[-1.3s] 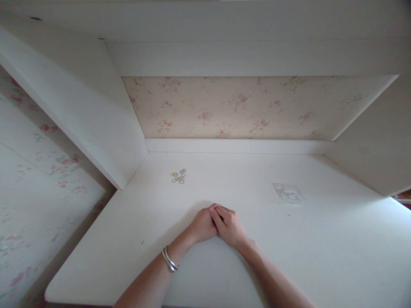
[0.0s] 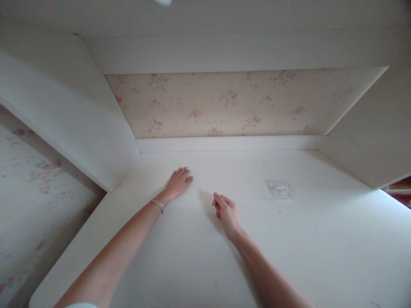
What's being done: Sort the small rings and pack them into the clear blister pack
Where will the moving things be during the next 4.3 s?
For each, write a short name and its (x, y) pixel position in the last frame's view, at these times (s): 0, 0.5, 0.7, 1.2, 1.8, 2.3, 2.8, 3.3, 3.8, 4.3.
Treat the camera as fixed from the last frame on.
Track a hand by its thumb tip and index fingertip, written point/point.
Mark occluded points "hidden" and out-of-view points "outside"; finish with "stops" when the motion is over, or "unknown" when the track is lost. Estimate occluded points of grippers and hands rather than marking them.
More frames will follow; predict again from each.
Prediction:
small pink ring: hidden hidden hidden hidden hidden (206, 196) (206, 197) (204, 204) stops
small yellow ring: (162, 176) (162, 176) (162, 176) (216, 185) (221, 187) stops
small yellow ring: hidden (215, 194) (215, 194) (208, 184) stops
left hand: (192, 179)/(191, 172) (207, 184)/(210, 182) (207, 195)/(209, 194) (216, 200)/(220, 195) (219, 196)/(225, 194) (204, 201)/(208, 200) (203, 206)/(207, 198) (202, 206)/(203, 208) (200, 205)/(201, 207) (202, 209)/(203, 211)
right hand: (216, 193)/(215, 206) (259, 183)/(255, 191) (249, 185)/(246, 191) (228, 193)/(223, 189) (227, 193)/(223, 190) (224, 197)/(221, 193) (227, 191)/(223, 188) (225, 193)/(223, 190) (220, 197)/(217, 195) (209, 204)/(206, 198)

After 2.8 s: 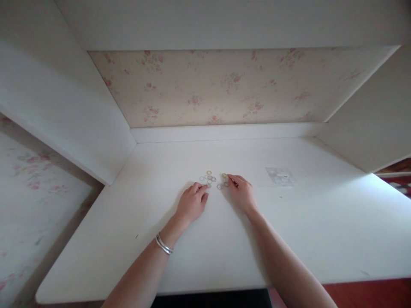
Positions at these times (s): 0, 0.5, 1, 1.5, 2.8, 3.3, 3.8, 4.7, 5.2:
small pink ring: (209, 186) (207, 193) (205, 195) (208, 194) (206, 208) stops
left hand: (207, 194)/(210, 187) (205, 195)/(206, 197) (203, 194)/(205, 196) (206, 198)/(207, 199) (201, 195)/(203, 196) (201, 194)/(203, 196) (201, 195)/(203, 197) (215, 178)/(213, 179) (214, 179)/(214, 180)
right hand: (231, 180)/(226, 176) (229, 181)/(226, 179) (224, 185)/(220, 184) (213, 193)/(209, 187) (210, 207)/(207, 211) (210, 209)/(208, 213) (211, 208)/(207, 211) (231, 179)/(228, 180) (232, 178)/(229, 179)

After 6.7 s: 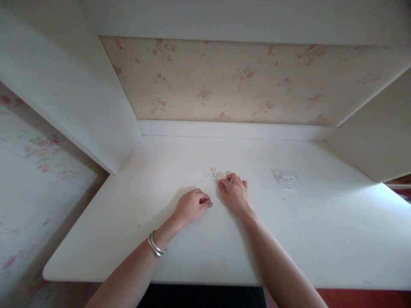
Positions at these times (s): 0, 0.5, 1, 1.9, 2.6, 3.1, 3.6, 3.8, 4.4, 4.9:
small pink ring: (217, 181) (218, 183) (217, 186) (206, 204) (207, 204) hidden hidden hidden hidden hidden
small pink ring: hidden hidden hidden hidden hidden hidden (208, 190) (208, 200) (209, 204) (209, 204)
left hand: (210, 201)/(211, 204) (210, 203)/(211, 204) (208, 200)/(210, 202) (204, 192)/(207, 192) (215, 179)/(216, 178) (219, 174)/(219, 176) (208, 191)/(209, 192) (208, 200)/(209, 202) (208, 205)/(212, 206) (207, 198)/(208, 201)
right hand: (221, 183)/(219, 183) (221, 184)/(219, 186) (219, 187)/(218, 188) (211, 205)/(209, 207) (234, 177)/(231, 179) (233, 177)/(229, 179) (231, 177)/(228, 179) (229, 178)/(226, 180) (220, 183)/(217, 175) (222, 183)/(220, 184)

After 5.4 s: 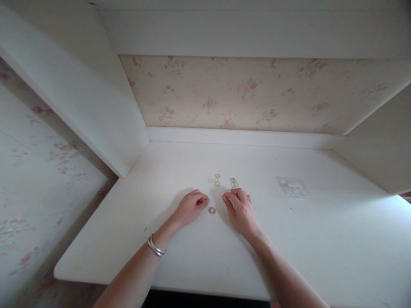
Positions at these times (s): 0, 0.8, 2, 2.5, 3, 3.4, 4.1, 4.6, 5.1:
small pink ring: (223, 197) (211, 210) hidden hidden hidden hidden hidden hidden hidden
small blue ring: hidden hidden hidden (228, 195) (218, 207) (218, 210) stops
right hand: (225, 199)/(223, 198) (226, 201)/(223, 202) (227, 193)/(224, 192) (231, 196)/(229, 197) (222, 209)/(218, 210) (223, 211)/(220, 214) (237, 195)/(234, 194) (235, 194)/(231, 193) (236, 197)/(233, 198)

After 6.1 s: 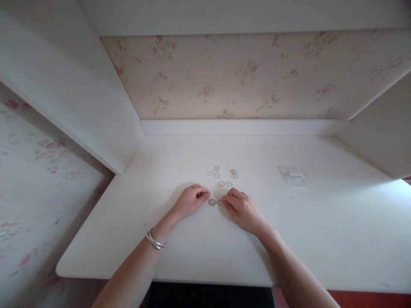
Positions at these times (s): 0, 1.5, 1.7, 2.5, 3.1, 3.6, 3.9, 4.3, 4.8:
small blue ring: hidden hidden hidden (238, 173) (236, 176) (239, 179) (239, 188) (221, 203) (219, 202)
left hand: (209, 194)/(211, 197) (229, 192)/(229, 193) (224, 203)/(225, 204) (206, 188)/(207, 189) stops
right hand: (226, 201)/(221, 203) (252, 175)/(248, 175) (252, 175)/(247, 175) (243, 178)/(238, 174) (239, 180)/(236, 179) (240, 180)/(238, 181) (240, 189)/(236, 189) (225, 205)/(221, 204) (228, 201)/(224, 201)

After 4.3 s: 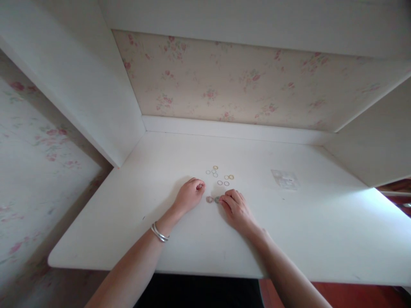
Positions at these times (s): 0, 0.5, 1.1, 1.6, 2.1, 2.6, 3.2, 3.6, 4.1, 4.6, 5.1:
small purple ring: (220, 183) (220, 183) (220, 182) (219, 182) (220, 199) (219, 199) (218, 198) hidden hidden hidden hidden
small purple ring: (227, 183) (227, 183) (227, 183) (227, 183) (227, 187) (227, 187) (221, 195) (217, 199) stops
left hand: (204, 186)/(206, 187) (205, 186)/(206, 187) (221, 184)/(222, 184) (220, 184)/(220, 186) (221, 200)/(222, 202) (219, 195)/(219, 197) (208, 186)/(210, 187) stops
right hand: (223, 201)/(219, 201) (226, 198)/(221, 198) (234, 190)/(230, 188) (233, 190)/(229, 185) (232, 190)/(229, 190) (232, 191)/(229, 191) (227, 196)/(223, 196) (223, 200)/(218, 200) (230, 192)/(225, 194) (233, 178)/(230, 178) (233, 179)/(232, 181)

